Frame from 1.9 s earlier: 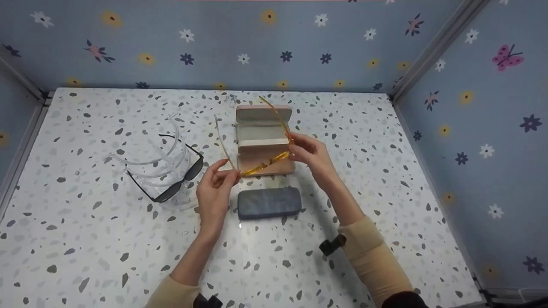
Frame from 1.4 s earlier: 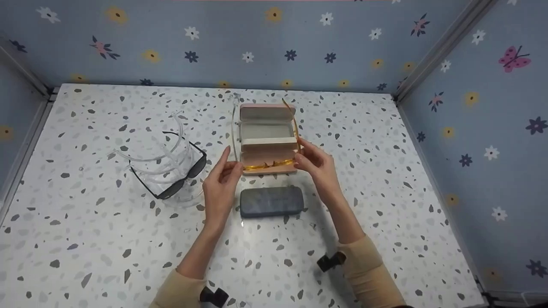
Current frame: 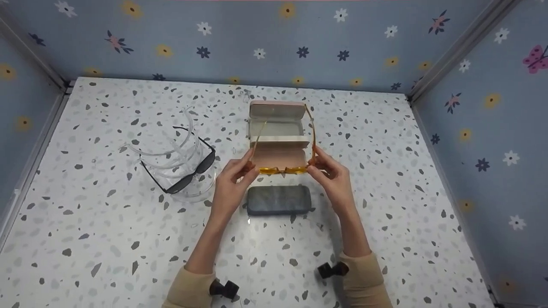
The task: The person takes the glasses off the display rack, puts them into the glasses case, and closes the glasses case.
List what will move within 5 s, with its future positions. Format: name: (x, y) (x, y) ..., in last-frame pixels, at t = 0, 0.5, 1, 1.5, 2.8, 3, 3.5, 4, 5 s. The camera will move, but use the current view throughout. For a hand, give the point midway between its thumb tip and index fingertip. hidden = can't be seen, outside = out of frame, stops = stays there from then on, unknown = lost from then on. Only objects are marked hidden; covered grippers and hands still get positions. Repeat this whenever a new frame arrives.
left hand: (250, 156) (252, 158) (251, 159) (249, 160) (253, 166) (253, 166) (253, 167) (250, 165) (245, 164)

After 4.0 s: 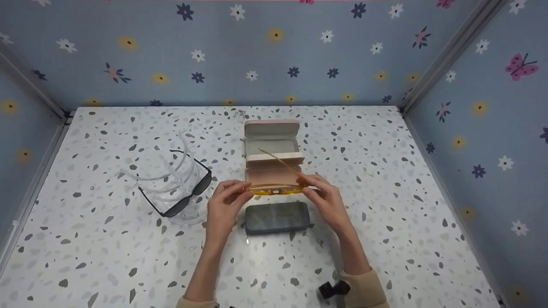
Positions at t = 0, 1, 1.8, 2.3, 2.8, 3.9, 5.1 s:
yellow-tinted glasses: (277, 190) (274, 189) (276, 182) (276, 178) stops
left hand: (246, 184) (241, 183) (244, 174) (245, 170) (244, 168) (245, 170) (246, 158)
right hand: (294, 177) (294, 178) (294, 169) (294, 165) (292, 165) (290, 164) (294, 152)

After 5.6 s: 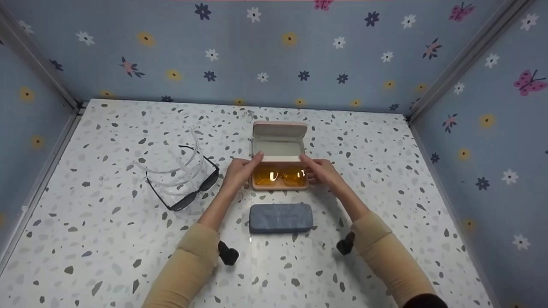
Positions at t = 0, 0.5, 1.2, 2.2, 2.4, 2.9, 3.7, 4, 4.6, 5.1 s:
left hand: (252, 161) (254, 165) (254, 166) (252, 171) (252, 172) (250, 172) (245, 180) (232, 186) (188, 197) (151, 194)
right hand: (295, 158) (295, 160) (296, 162) (294, 171) (294, 172) (294, 172) (289, 156) (277, 150) (250, 148) (231, 149)

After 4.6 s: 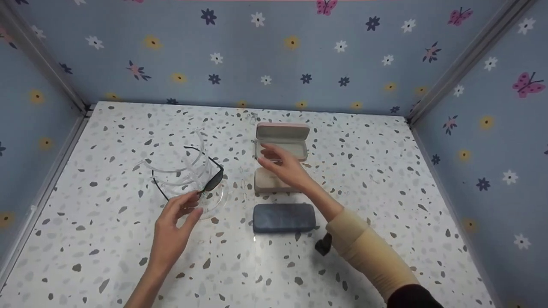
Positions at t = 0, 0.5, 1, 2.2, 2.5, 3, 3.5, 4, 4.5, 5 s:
black sunglasses: (204, 190) (204, 190) (204, 190) (204, 190) (204, 190) (207, 191) (216, 192) (232, 190) (251, 185) (271, 180)
left hand: (194, 196) (158, 193) (147, 196) (172, 199) (173, 200) (178, 201) (191, 206) (212, 207) (237, 206) (258, 199)
right hand: (254, 149) (236, 150) (219, 155) (208, 165) (208, 165) (210, 165) (216, 164) (229, 162) (245, 157) (264, 151)

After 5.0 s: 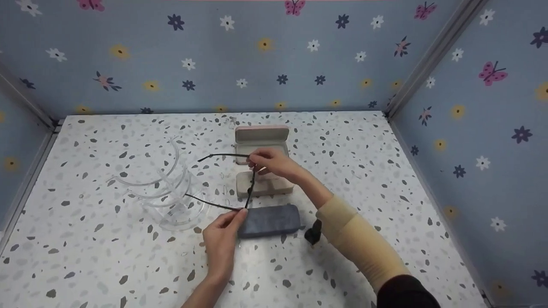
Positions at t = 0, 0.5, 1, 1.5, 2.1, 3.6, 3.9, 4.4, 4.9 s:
black sunglasses: (252, 184) (266, 179) (268, 179) (265, 180) (267, 182) (269, 189) stops
left hand: (239, 205) (247, 196) (242, 187) (235, 180) (233, 175) (236, 179) stops
right hand: (243, 156) (263, 152) (275, 154) (281, 163) (284, 171) (286, 179) (286, 178) (285, 178) (287, 174)

